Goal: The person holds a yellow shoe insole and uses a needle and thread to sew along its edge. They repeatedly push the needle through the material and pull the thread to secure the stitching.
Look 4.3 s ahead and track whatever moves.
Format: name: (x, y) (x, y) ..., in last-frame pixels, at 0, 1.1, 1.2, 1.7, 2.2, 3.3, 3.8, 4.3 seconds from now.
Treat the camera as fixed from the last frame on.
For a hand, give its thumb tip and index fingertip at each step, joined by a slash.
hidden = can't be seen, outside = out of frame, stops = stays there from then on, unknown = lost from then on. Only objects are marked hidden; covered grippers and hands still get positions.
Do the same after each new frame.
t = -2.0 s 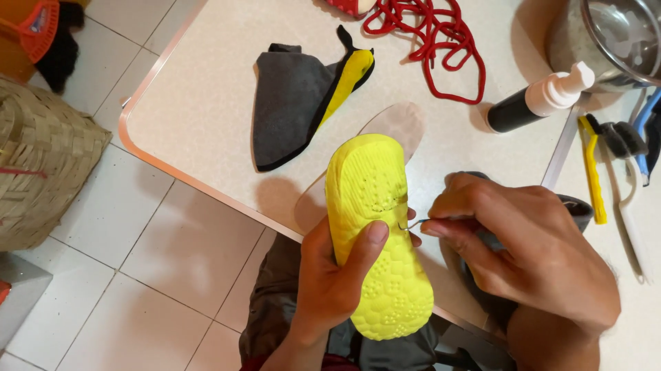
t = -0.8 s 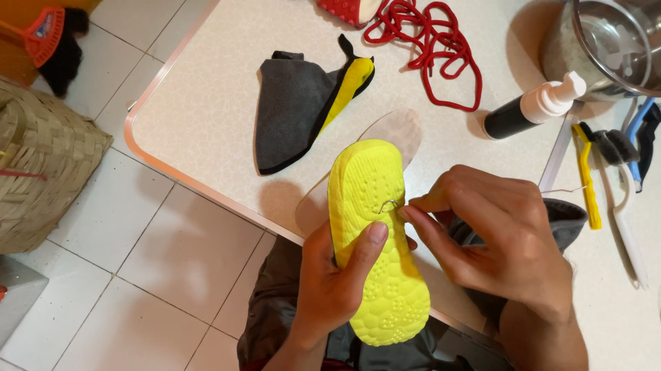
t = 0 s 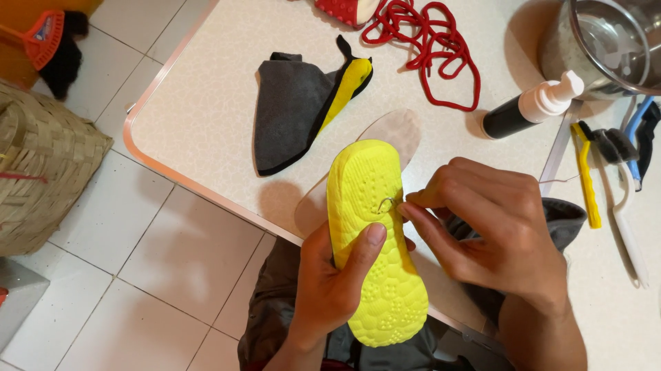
left hand: (380, 229)/(395, 230) (386, 233)/(406, 235) (384, 232)/(401, 235) (381, 232)/(399, 233) (384, 234)/(400, 235) (383, 232)/(399, 231) (388, 232)/(408, 232) (385, 233)/(405, 236)

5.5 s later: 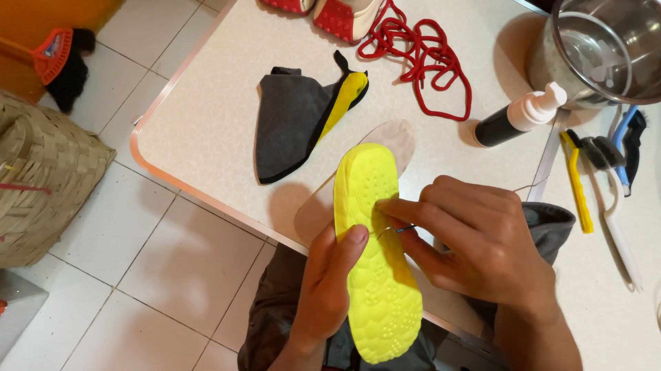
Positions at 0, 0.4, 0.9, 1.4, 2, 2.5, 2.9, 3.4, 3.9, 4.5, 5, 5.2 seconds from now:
yellow shoe insole: (376, 253) (373, 247) (365, 248) (375, 255) (394, 267) (396, 260) (403, 226) (347, 186) (412, 139) (335, 84) (391, 134) (402, 156)
hooked needle with thread: (401, 230) (372, 225) (434, 208) (498, 212) (524, 214) (539, 175) (572, 173) (561, 262) (450, 195) (637, 316) (652, 277) (659, 258)
crumpled dark gray cloth: (501, 253) (501, 253) (501, 253) (501, 253) (501, 253) (501, 253) (501, 253) (501, 253) (501, 253) (556, 259) (407, 322) (568, 326)
left hand: (362, 228)/(381, 227) (364, 228)/(381, 201) (346, 222)/(382, 216) (354, 227)/(397, 218) (378, 239)/(414, 233) (382, 234)/(410, 223) (381, 192)/(420, 190) (337, 150)/(371, 148) (402, 101)/(439, 112) (324, 39)/(356, 43) (391, 88)/(416, 111) (409, 110)/(429, 130)
right hand: (392, 220)/(386, 206) (380, 211)/(393, 208) (441, 204)/(438, 212) (507, 203)/(494, 157) (535, 195)/(497, 188) (547, 174)/(536, 192) (529, 160)/(550, 184) (475, 235)/(488, 215) (404, 204)/(377, 187) (535, 245)/(565, 214) (354, 361)/(342, 335) outside/(633, 315)

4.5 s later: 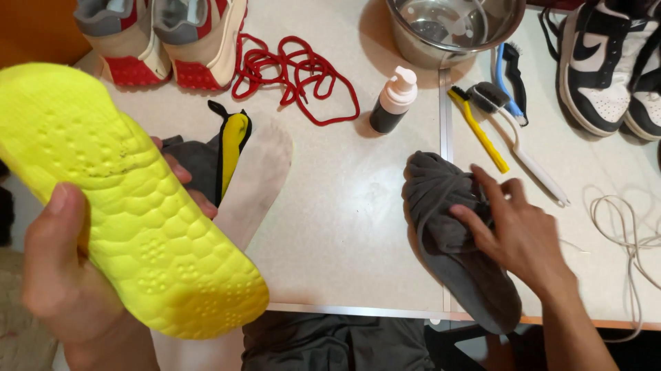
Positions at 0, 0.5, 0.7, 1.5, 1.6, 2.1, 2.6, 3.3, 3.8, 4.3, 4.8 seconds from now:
yellow shoe insole: (129, 204) (227, 208) (267, 209) (362, 166) (360, 149) (360, 127) (345, 145) (342, 161) (343, 153) (340, 158) (345, 154)
hooked needle with thread: (560, 241) (545, 210) (538, 195) (494, 104) (505, 94) (450, 98) (402, 94) (364, 108) (392, 92) (390, 100) (397, 103)
crumpled dark gray cloth: (456, 232) (351, 344) (477, 292) (447, 199) stops
left hand: (63, 193)/(149, 145) (191, 180)/(254, 169) (245, 172)/(290, 169) (359, 124)/(389, 128) (360, 99)/(395, 108) (383, 68)/(406, 41) (365, 95)/(387, 39) (347, 120)/(352, 73) (361, 115)/(363, 55) (360, 120)/(371, 63) (365, 121)/(383, 67)
right hand: (457, 210)/(474, 169) outside (568, 311)/(546, 249) (469, 112)/(464, 92) (482, 112)/(489, 83) (447, 97)/(464, 83) (417, 71)/(406, 79) (383, 100)/(364, 106) (403, 85)/(401, 86) (410, 93)/(397, 99) (412, 94)/(406, 100)

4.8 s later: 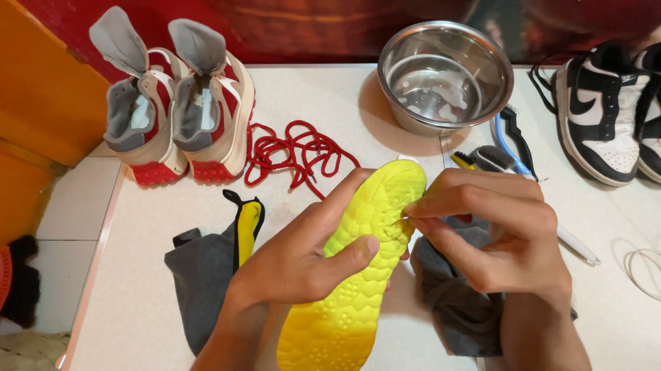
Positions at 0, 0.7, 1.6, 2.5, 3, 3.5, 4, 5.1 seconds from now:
hooked needle with thread: (406, 218) (405, 227) (404, 225) (401, 227) (402, 231) (402, 233) (405, 223) (405, 226)
left hand: (376, 239)/(388, 175) (380, 242)/(400, 181) (378, 243)/(385, 178) (374, 243)/(378, 176) (377, 246)/(389, 183) (379, 247)/(393, 184) stops
right hand: (420, 210)/(415, 215) (422, 218)/(415, 227) (430, 218)/(415, 228) (430, 220)/(408, 225) (427, 225)/(407, 227) (432, 225)/(409, 231) (432, 217)/(418, 225) (427, 226)/(418, 233)

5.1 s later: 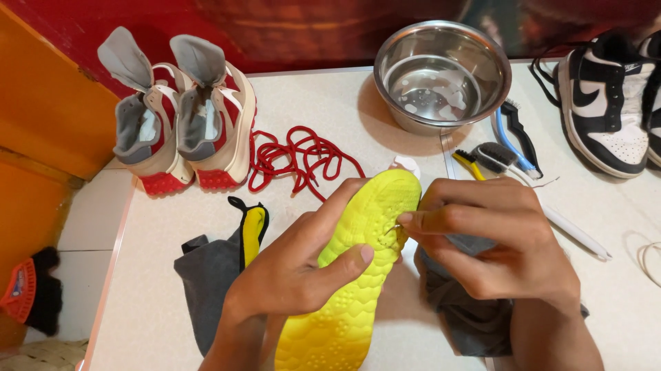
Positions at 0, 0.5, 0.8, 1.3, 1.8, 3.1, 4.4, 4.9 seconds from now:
yellow shoe insole: (351, 273) (331, 261) (319, 261) (370, 269) (381, 273) (379, 277) (376, 278) (372, 271)
hooked needle with thread: (397, 226) (452, 215) (496, 226) (449, 220) (428, 212) (426, 213) (438, 213) (415, 223)
left hand: (371, 245)/(386, 190) (341, 230)/(342, 163) (331, 229)/(342, 159) (382, 245)/(389, 189) (391, 253)/(404, 192) (392, 261)/(403, 189) (394, 256)/(403, 198) (384, 250)/(390, 187)
right hand: (417, 225)/(410, 232) (437, 217)/(414, 199) (459, 238)/(469, 231) (454, 219)/(455, 217) (443, 212)/(439, 211) (445, 220)/(437, 212) (441, 215)/(436, 203) (410, 212)/(413, 206)

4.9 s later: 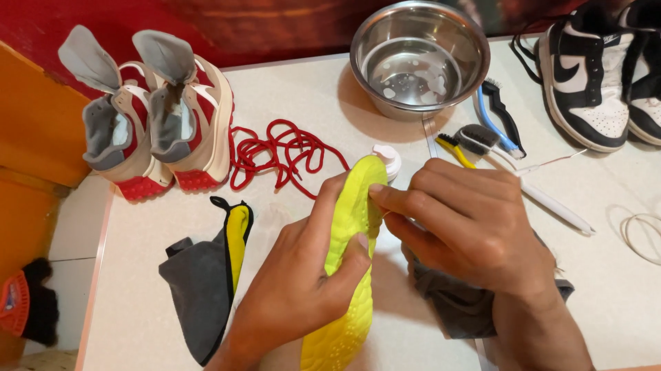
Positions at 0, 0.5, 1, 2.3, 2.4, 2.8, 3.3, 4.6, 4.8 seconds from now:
yellow shoe insole: (349, 264) (350, 261) (344, 260) (346, 258) (343, 257) (339, 252) (343, 256) stops
hooked needle with thread: (386, 212) (387, 201) (427, 205) (408, 194) (427, 187) (436, 177) (385, 196) (374, 210) (375, 209)
left hand: (359, 241)/(365, 177) (359, 242)/(364, 172) (355, 231)/(360, 175) (358, 240)/(357, 176) (354, 234)/(347, 173) (361, 224)/(354, 168) (367, 231)/(362, 183) (367, 237)/(360, 184) (368, 236)/(361, 184)
right hand: (381, 202)/(384, 196) (386, 192)/(390, 198) (393, 198)/(450, 218) (399, 190)/(405, 192) (418, 189)/(422, 192) (449, 197)/(451, 165) (411, 189)/(403, 197) (397, 204)/(381, 203) (396, 203)/(384, 202)

